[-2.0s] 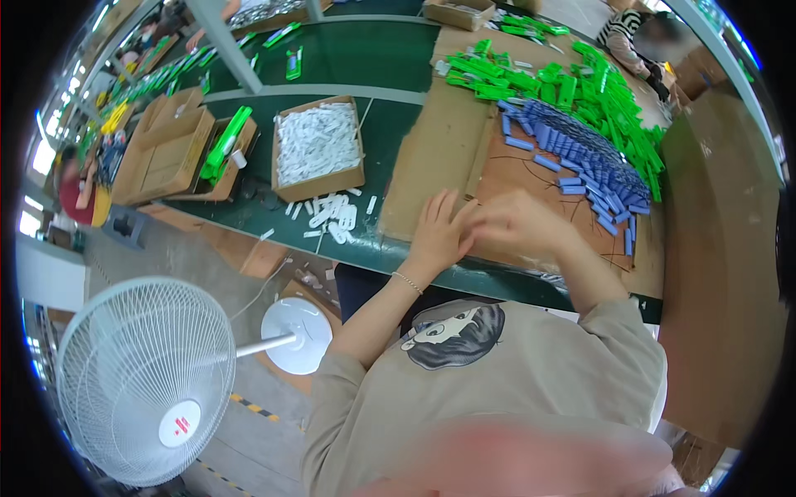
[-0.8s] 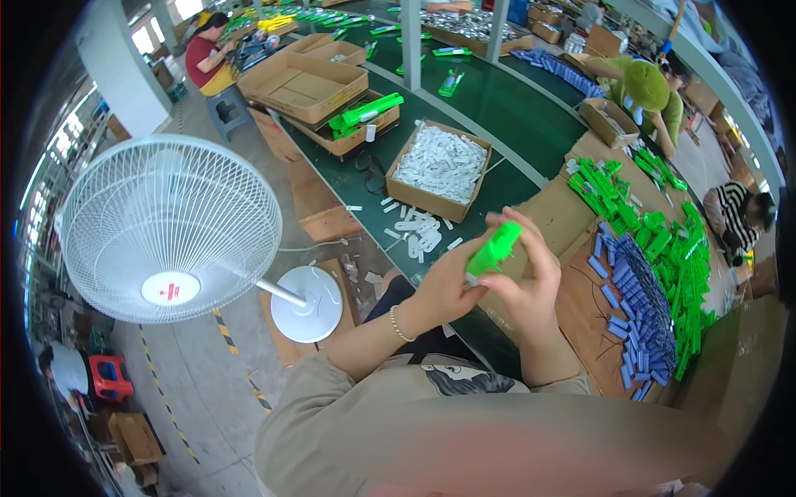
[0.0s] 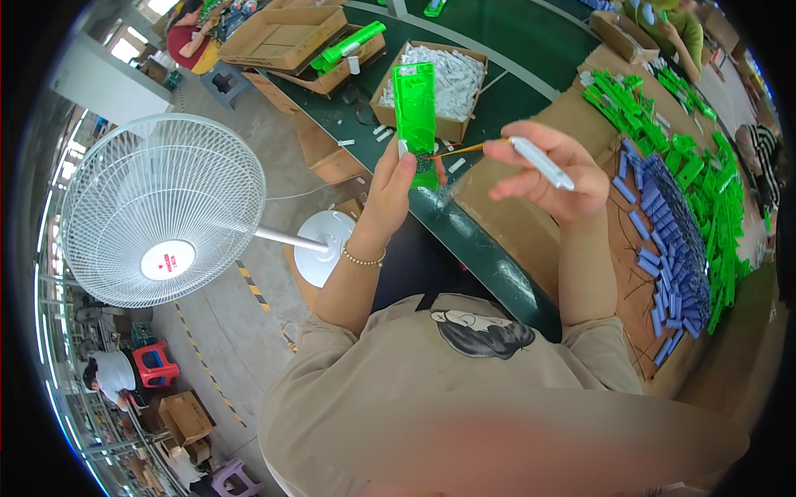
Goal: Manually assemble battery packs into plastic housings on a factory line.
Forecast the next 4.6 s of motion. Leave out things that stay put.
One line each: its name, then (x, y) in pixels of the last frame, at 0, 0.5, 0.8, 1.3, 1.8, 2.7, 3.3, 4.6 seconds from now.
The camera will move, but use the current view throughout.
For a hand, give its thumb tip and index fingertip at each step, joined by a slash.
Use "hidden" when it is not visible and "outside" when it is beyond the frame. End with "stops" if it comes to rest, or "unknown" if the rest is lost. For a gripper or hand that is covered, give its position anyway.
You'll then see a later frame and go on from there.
green plastic housing: (417, 122) (415, 129) (464, 148) (494, 163) (490, 184) (463, 165) (475, 183) (472, 194)
left hand: (413, 152)/(430, 138) (404, 151)/(428, 143) (442, 170)/(462, 160) (475, 201)/(487, 177) (458, 187)/(441, 146) (447, 186)/(443, 148) (464, 199)/(467, 169) (486, 224)/(477, 181)
right hand: (561, 167)/(509, 135) (528, 157)/(519, 142) (533, 138)/(515, 145) (509, 132)/(511, 154) (484, 158)/(483, 148) (470, 175)/(473, 170) (554, 199)/(557, 194) (485, 204)/(507, 187)

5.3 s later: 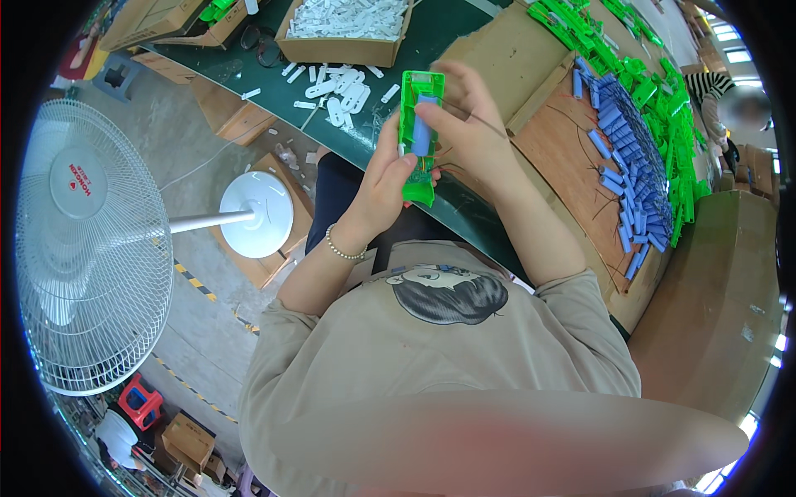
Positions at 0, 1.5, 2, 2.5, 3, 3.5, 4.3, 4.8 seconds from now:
green plastic housing: (420, 137) (317, 155) (278, 125) (363, 120) (386, 92) (383, 109) (384, 73) (372, 70)
blue battery with wire: (423, 125) (308, 141) (257, 112) (348, 93) (375, 69) (378, 90) (380, 60) (367, 57)
small white plastic piece: hidden (370, 14) (370, 112) (399, 134) (406, 80) (410, 51) (388, 79) (388, 89)
left hand: (414, 157)/(414, 113) (351, 150)/(353, 135) (351, 121)/(331, 96) (391, 130)/(380, 101) (395, 93)/(381, 80) (385, 119)/(371, 103) (386, 98)/(361, 71) (378, 94)/(354, 72)
right hand: (421, 106)/(431, 79) (373, 22)/(370, 15) (380, 119)/(377, 114) (409, 130)/(404, 118) (446, 59)/(450, 56) (420, 72)/(423, 61) (406, 79)/(398, 78) (409, 85)/(407, 93)

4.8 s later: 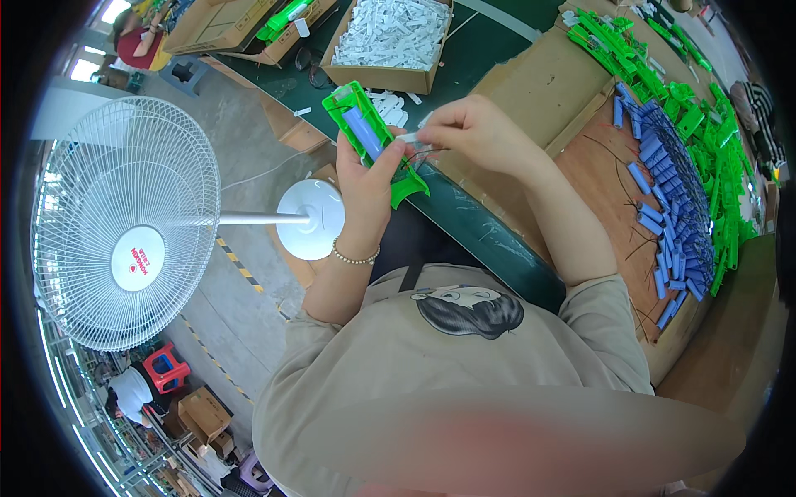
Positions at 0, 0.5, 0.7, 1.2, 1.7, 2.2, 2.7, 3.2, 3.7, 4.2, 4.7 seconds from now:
green plastic housing: (373, 143) (429, 149) (436, 155) (473, 70) outside outside stops
blue battery with wire: (364, 133) (432, 136) (438, 143) (493, 61) outside outside stops
small white plastic piece: (409, 137) (423, 104) (427, 111) hidden hidden hidden hidden hidden hidden hidden hidden
green plastic housing: hidden hidden hidden (604, 48) (604, 48) (603, 44) (592, 57) (500, 135) (343, 96) (384, 97) (389, 115)
left hand: (399, 143)/(377, 119) (433, 153)/(428, 130) (436, 161)/(433, 139) (419, 162)/(395, 120) (438, 176)/(433, 142) (438, 170)/(436, 142) (439, 164)/(439, 140) (471, 150)/(477, 113) (325, 115)/(369, 68) (394, 123)/(390, 96) (387, 124)/(399, 110)
right hand: (429, 133)/(429, 138) (440, 107)/(451, 117) (449, 110)/(468, 118) (515, 67)/(504, 64) (535, 7)/(541, 22) (623, 79)/(633, 77) (602, 71)/(601, 70) (553, 136)/(546, 122) (432, 216)/(410, 151) (508, 131)/(472, 120) (473, 141)/(463, 123)

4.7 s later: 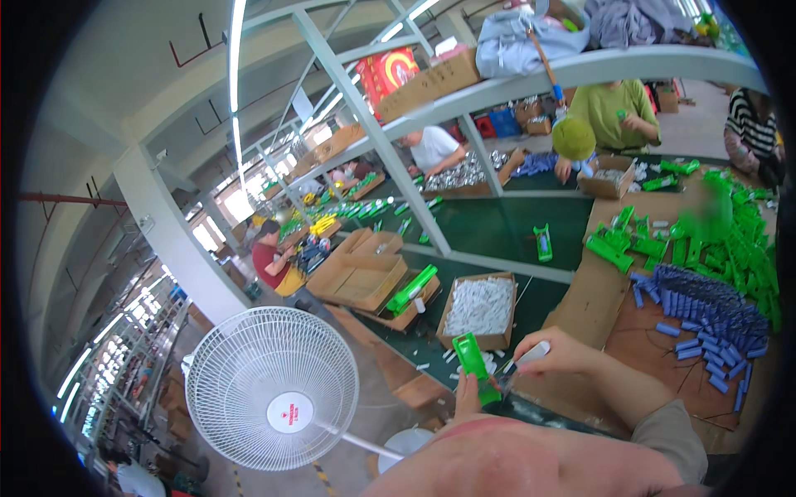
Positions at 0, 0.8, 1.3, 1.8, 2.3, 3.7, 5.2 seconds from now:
green plastic housing: (475, 368) (486, 373) (491, 391) (487, 403) (485, 382) (448, 318) (547, 363)
left hand: (474, 374)/(482, 366) (495, 378)/(500, 367) (478, 380)/(493, 376) (468, 380)/(494, 376) (477, 375)/(489, 370) (444, 334)/(465, 318) (537, 348)/(536, 328)
right hand: (523, 371)/(517, 362) (537, 350)/(535, 346) (521, 368)/(514, 357) unknown

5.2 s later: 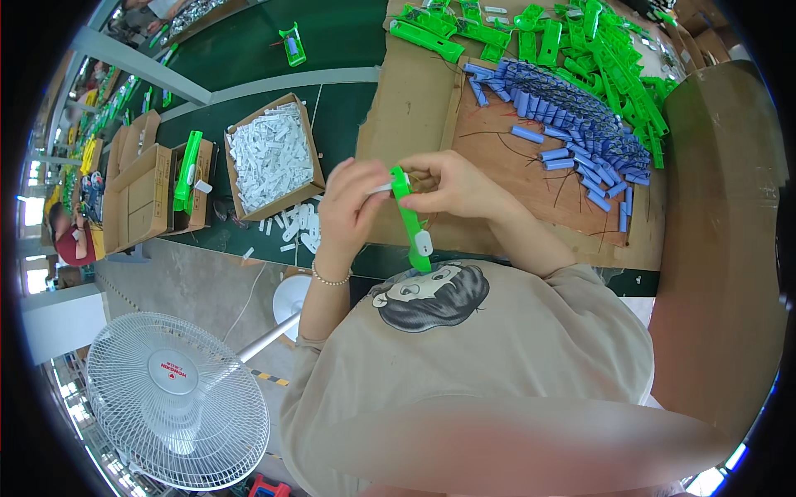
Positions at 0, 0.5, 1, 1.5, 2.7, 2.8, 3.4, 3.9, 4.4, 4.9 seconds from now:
green plastic housing: (410, 219) (397, 235) (371, 169) (360, 177) (352, 190) (351, 191) (352, 185) (343, 188) (350, 186) (358, 196)
blue battery with wire: hidden hidden hidden hidden (401, 121) (401, 112) (354, 183) (353, 182) (346, 182) (354, 187)
left hand: (383, 191)/(374, 168) (393, 203)/(398, 156) (377, 188)/(371, 163) (372, 189)/(363, 167) (365, 199)/(356, 178) (364, 200)/(355, 179) (368, 205)/(347, 178) (358, 207)/(339, 178) (363, 206)/(345, 177) (373, 211)/(360, 181)
right hand: (407, 201)/(394, 181) (404, 184)/(383, 179) (389, 184)/(394, 179) (408, 162)/(408, 157) (399, 120)/(403, 107) (400, 109)/(405, 95) (361, 171)/(355, 160) (359, 173)/(351, 160) (349, 176)/(341, 162) (353, 181)/(346, 165)

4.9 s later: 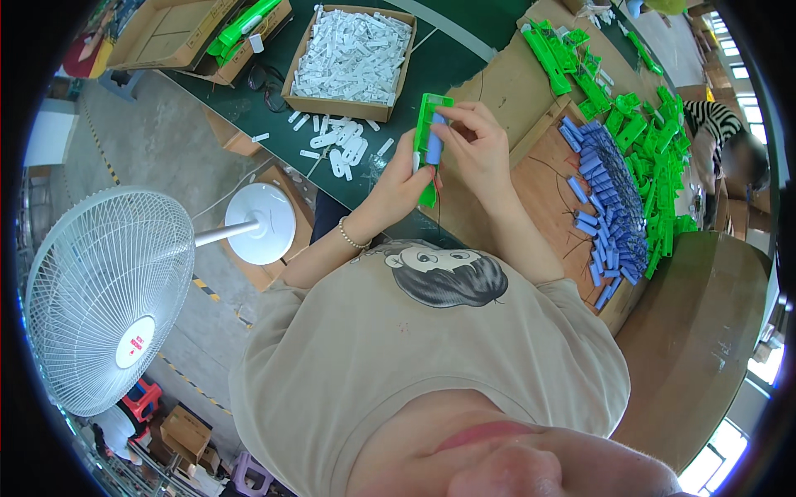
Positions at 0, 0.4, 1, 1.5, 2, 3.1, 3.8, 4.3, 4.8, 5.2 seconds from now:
green plastic housing: (429, 147) (420, 147) (324, 171) (275, 192) (253, 176) (358, 171) (447, 70) outside outside outside
blue battery with wire: (435, 138) (435, 140) (361, 150) (321, 163) (318, 154) (380, 158) (433, 78) (469, 5) (457, 1) hidden
small white plastic piece: hidden hidden hidden (368, 45) (364, 78) (380, 128) hidden hidden hidden hidden
green plastic housing: (546, 60) (546, 60) (546, 60) (546, 60) (546, 60) (546, 60) (546, 60) (546, 60) (541, 60) (501, 58)
left hand: (431, 169)/(435, 134) (427, 170)/(434, 131) (365, 168)/(371, 151) (325, 179)/(329, 156) (335, 164)/(330, 141) (388, 167)/(380, 146) (350, 179)/(337, 148) (392, 201)/(396, 182) (394, 198)/(399, 182) (380, 154)/(380, 118)
right hand: (439, 131)/(442, 113) (435, 125)/(433, 111) (388, 95)/(385, 79) (372, 49)/(369, 42) (375, 84)/(379, 72) (391, 132)/(397, 135) (455, 58)/(452, 71) (482, 25)/(485, 35) (542, 85)/(555, 82) (533, 102)/(495, 89)

